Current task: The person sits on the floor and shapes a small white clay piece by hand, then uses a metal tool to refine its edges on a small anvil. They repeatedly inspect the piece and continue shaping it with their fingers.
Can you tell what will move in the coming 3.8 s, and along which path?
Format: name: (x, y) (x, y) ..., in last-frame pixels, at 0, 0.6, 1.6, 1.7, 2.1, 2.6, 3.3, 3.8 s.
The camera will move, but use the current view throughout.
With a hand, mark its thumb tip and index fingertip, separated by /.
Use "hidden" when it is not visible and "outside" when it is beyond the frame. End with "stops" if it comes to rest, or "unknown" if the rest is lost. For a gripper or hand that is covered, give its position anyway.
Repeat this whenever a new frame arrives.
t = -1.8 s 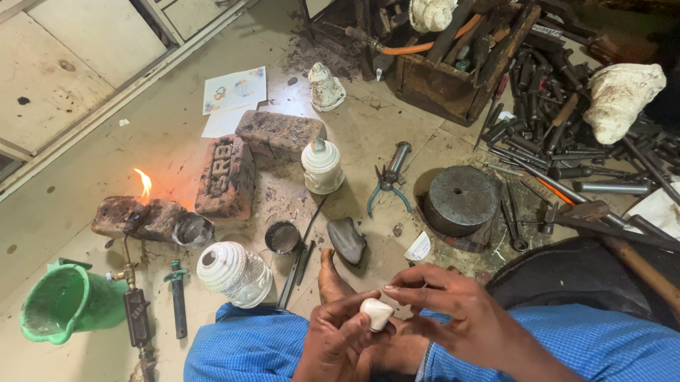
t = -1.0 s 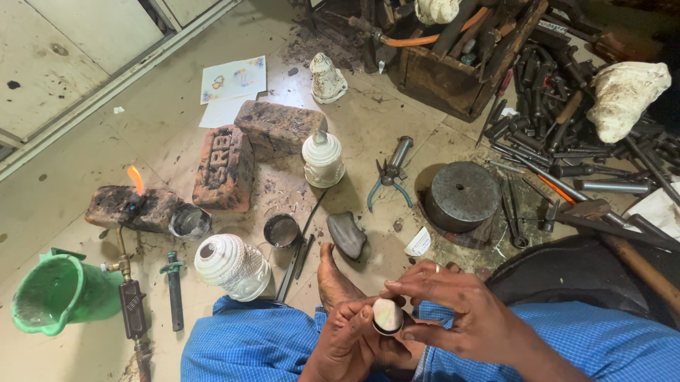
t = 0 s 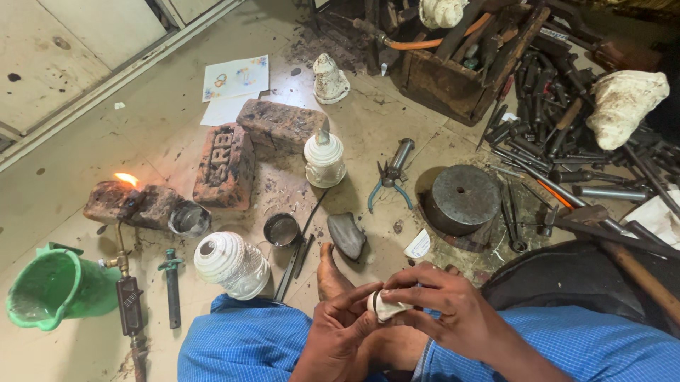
left hand: (370, 315)/(380, 288) (373, 320)/(377, 288) (379, 328)/(374, 289) (378, 329)/(374, 290) (381, 331)/(378, 290) (381, 328)/(379, 291) (373, 320)/(381, 298) (370, 324)/(378, 298)

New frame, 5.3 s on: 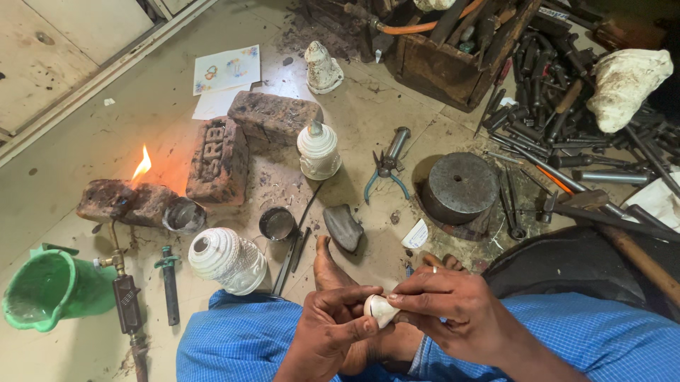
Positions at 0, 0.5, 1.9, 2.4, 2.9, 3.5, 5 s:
left hand: (374, 323)/(380, 292) (375, 320)/(377, 288) (380, 327)/(381, 293) (378, 322)/(379, 288) (387, 329)/(385, 287) (380, 316)/(378, 280) (368, 307)/(378, 288)
right hand: (403, 319)/(390, 299) (402, 321)/(388, 294) (395, 322)/(385, 299) (394, 322)/(389, 296) (397, 316)/(388, 293) (394, 309)/(389, 286) (389, 315)/(384, 302)

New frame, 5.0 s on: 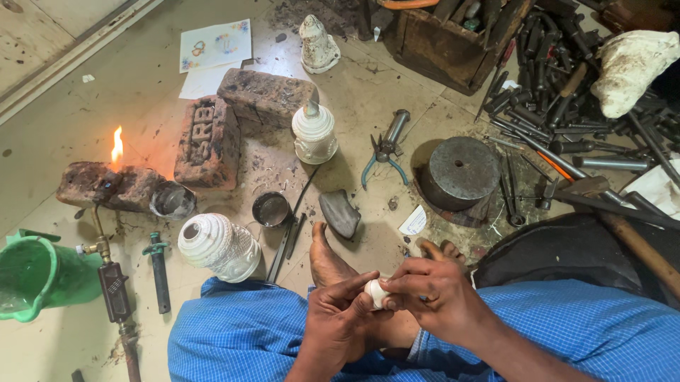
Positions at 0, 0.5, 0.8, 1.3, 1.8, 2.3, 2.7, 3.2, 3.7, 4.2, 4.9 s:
small white cone-shaped piece: (376, 294) (377, 295) (378, 294) (376, 294) (378, 297) (381, 299) (379, 300) (383, 294) (389, 269) (398, 277) (394, 287)
left hand: (367, 296)/(377, 277) (367, 296)/(378, 278) (369, 297)/(378, 277) (374, 300)/(376, 278) (374, 300)/(381, 281) (375, 302)/(382, 282) (372, 303)/(380, 285) (375, 300)/(375, 276) (381, 284)/(370, 262) (390, 294)/(362, 248) (387, 306)/(362, 256)
right hand: (388, 303)/(383, 291) (391, 305)/(383, 292) (394, 304)/(385, 291) (394, 303)/(382, 287) (399, 304)/(383, 291) (398, 305)/(384, 294) (394, 308)/(383, 293) (405, 290)/(387, 260) (415, 284)/(405, 265) (420, 288)/(415, 262) (415, 298)/(413, 260)

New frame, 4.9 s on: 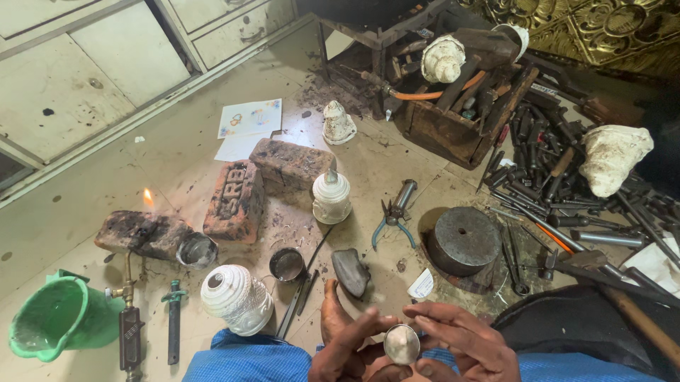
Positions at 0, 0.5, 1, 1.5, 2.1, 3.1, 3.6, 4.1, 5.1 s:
small white cone-shaped piece: (402, 344) (400, 343) (402, 349) (378, 349) (351, 378) (351, 381) (350, 381) stops
left hand: (395, 363)/(372, 311) (406, 369)/(392, 326) (407, 368)/(393, 328) (384, 362)/(371, 330) outside/(346, 360) outside/(346, 364) outside/(345, 363) outside/(345, 362) outside/(331, 345)
right hand: (421, 355)/(420, 317) (415, 355)/(408, 320) (414, 360)/(408, 331) (389, 357)/(382, 335) outside/(349, 360) outside/(351, 365) outside/(352, 365) outside/(352, 365) outside/(356, 356)

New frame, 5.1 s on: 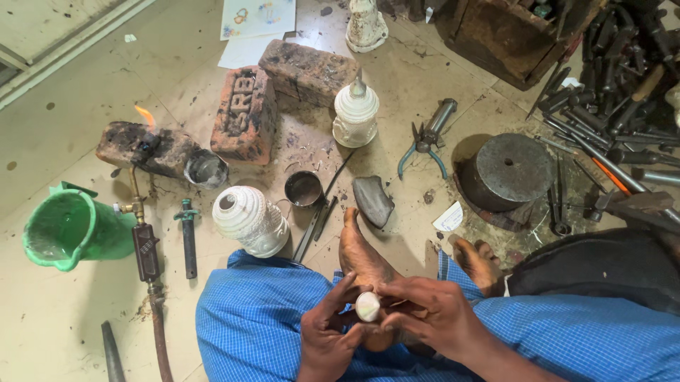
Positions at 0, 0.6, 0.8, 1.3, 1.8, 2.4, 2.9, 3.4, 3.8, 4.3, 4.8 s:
small white cone-shaped piece: (368, 307) (369, 306) (369, 305) (368, 299) (337, 299) (247, 338) outside outside outside outside outside
left hand: (374, 324)/(353, 274) (367, 328)/(362, 285) (364, 327)/(364, 287) (366, 318)/(365, 285) (338, 325)/(307, 279) (217, 354)/(247, 306) outside outside outside/(304, 379) outside/(316, 376) outside/(320, 373)
right hand: (388, 324)/(379, 287) (398, 325)/(390, 293) (402, 320)/(397, 292) (426, 265)/(421, 252) (408, 264)/(404, 247) (330, 261)/(325, 242) (373, 317)/(370, 295) outside/(327, 375) outside outside outside

